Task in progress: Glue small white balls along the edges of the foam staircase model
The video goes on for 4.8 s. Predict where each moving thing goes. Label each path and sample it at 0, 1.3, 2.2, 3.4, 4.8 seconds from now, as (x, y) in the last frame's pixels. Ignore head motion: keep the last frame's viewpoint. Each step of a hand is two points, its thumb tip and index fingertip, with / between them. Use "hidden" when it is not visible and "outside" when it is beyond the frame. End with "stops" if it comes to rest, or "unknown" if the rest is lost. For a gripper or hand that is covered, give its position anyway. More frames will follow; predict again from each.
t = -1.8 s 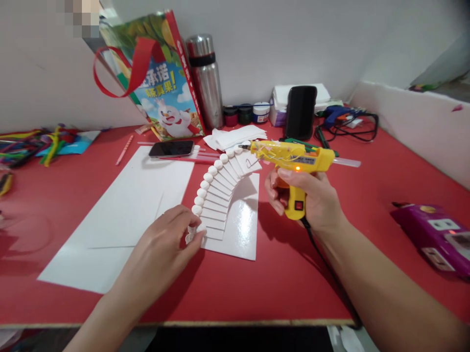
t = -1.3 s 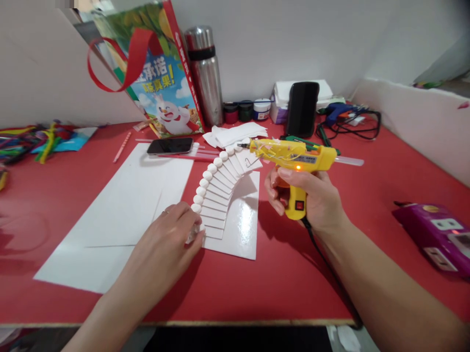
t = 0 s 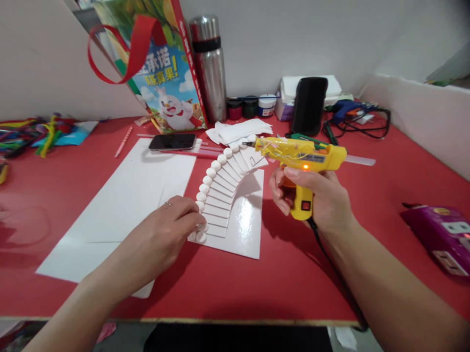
left hand: (185, 224)/(206, 228) (199, 227)/(204, 224) (191, 228)/(206, 221) (194, 225)/(200, 219) (192, 214)/(190, 204)

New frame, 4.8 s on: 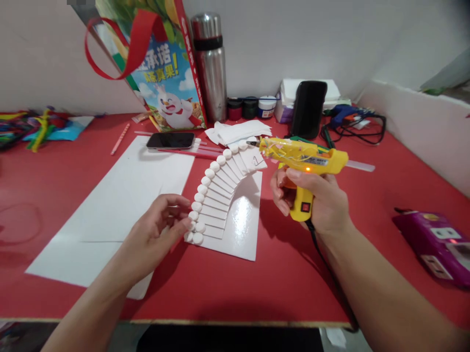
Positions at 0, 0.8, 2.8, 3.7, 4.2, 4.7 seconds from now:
yellow hot glue gun: (306, 164) (370, 174) (373, 192) stops
white foam staircase model: (223, 198) (227, 199) (217, 220) (132, 199) hidden hidden
small white ball: (200, 228) hidden (200, 252) (115, 228) hidden hidden
left hand: (190, 214)/(188, 204) (220, 199)/(201, 175) (196, 200)/(193, 187) (104, 184)/(105, 177) unknown
right hand: (287, 172)/(284, 185) (346, 168)/(329, 179) (263, 243)/(259, 233) (260, 239)/(252, 242) (262, 240)/(252, 244) (263, 209)/(255, 225)

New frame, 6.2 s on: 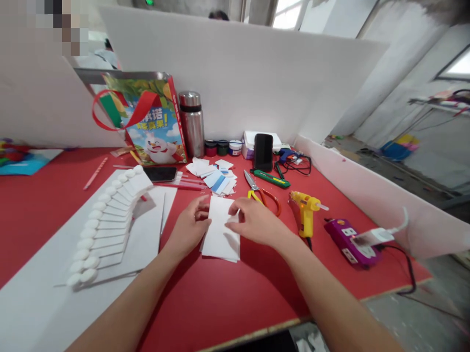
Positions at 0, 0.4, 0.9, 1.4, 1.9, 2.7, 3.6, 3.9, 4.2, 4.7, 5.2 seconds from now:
single white paper sheet: hidden hidden hidden hidden hidden hidden (221, 228) (220, 225) (228, 216) (210, 190) (208, 201)
left hand: (211, 220)/(208, 197) (207, 215)/(208, 200) (216, 210)/(213, 200) (223, 215)/(214, 197) (209, 209)/(206, 201) (211, 209)/(207, 204) (210, 206)/(206, 202) (209, 206)/(207, 202) (217, 214)/(216, 195) (206, 203)/(201, 201) (204, 202)/(199, 198)
right hand: (231, 223)/(231, 218) (232, 220)/(228, 223) (229, 219)/(230, 222) (225, 219)/(227, 224) (238, 200)/(242, 203) (249, 188)/(258, 201) (221, 235)/(222, 229) (226, 227)/(224, 230) (232, 212)/(233, 214) (250, 190)/(250, 188) (244, 197)/(246, 191)

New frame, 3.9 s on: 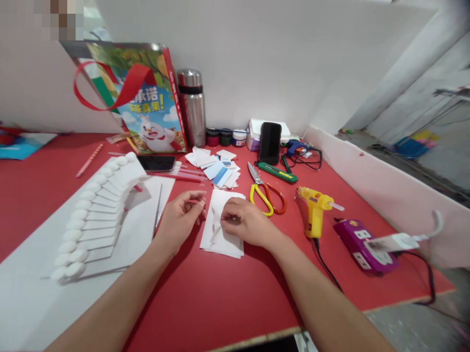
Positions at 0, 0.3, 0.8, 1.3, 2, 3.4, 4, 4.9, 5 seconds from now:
single white paper sheet: (220, 220) (228, 211) (209, 182) (206, 193) (218, 216) (218, 212) (212, 215) (240, 210) (239, 211)
left hand: (208, 200)/(206, 195) (215, 209)/(215, 188) (204, 196)/(198, 194) (202, 195)/(197, 190) (220, 210)/(222, 204) (213, 208)/(216, 213) (208, 197)/(209, 198) (227, 255)/(236, 272) (201, 203)/(201, 231)
right hand: (226, 222)/(223, 226) (233, 207)/(233, 209) (254, 183)/(254, 181) (247, 192)/(249, 185) (233, 198)/(235, 193) (219, 209)/(218, 206) (234, 214)/(219, 206) (243, 186)/(244, 189) (241, 187)/(243, 191)

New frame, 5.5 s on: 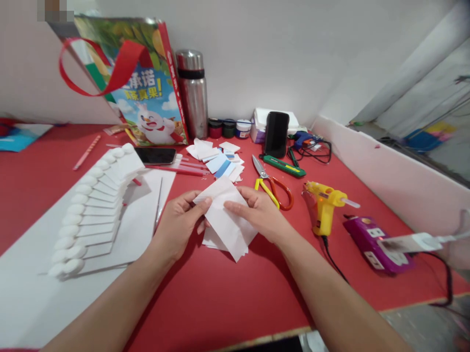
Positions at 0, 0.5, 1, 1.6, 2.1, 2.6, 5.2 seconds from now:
single white paper sheet: (227, 215) (237, 217) (236, 222) (237, 226) (231, 228) (239, 222) (249, 214)
left hand: (215, 198)/(212, 205) (213, 202)/(219, 198) (216, 202)/(216, 201) (215, 196)/(216, 207) (222, 207)/(219, 208) (209, 204)/(219, 199) (239, 197)/(232, 198)
right hand: (226, 202)/(224, 196) (242, 199)/(234, 194) (242, 203)/(235, 206) (226, 209)/(233, 209) (224, 214)/(233, 208) (242, 208)/(234, 205) (234, 300)/(215, 297)

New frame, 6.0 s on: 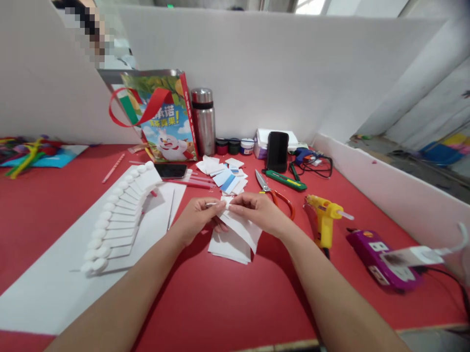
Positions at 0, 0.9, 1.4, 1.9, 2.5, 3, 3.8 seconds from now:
single white paper sheet: (241, 222) (244, 221) (246, 218) (250, 226) (246, 222) (244, 222) (250, 231)
left hand: (231, 202)/(226, 214) (231, 207)/(227, 205) (224, 207)/(227, 203) (229, 211)/(228, 210) (235, 214)/(231, 209) (234, 211)/(230, 211) (229, 208)/(228, 208)
right hand: (229, 209)/(231, 210) (232, 211)/(237, 209) (241, 209)/(240, 206) (239, 204)/(243, 211) (235, 216)/(237, 214) (235, 215)/(239, 215) (236, 196)/(235, 208)

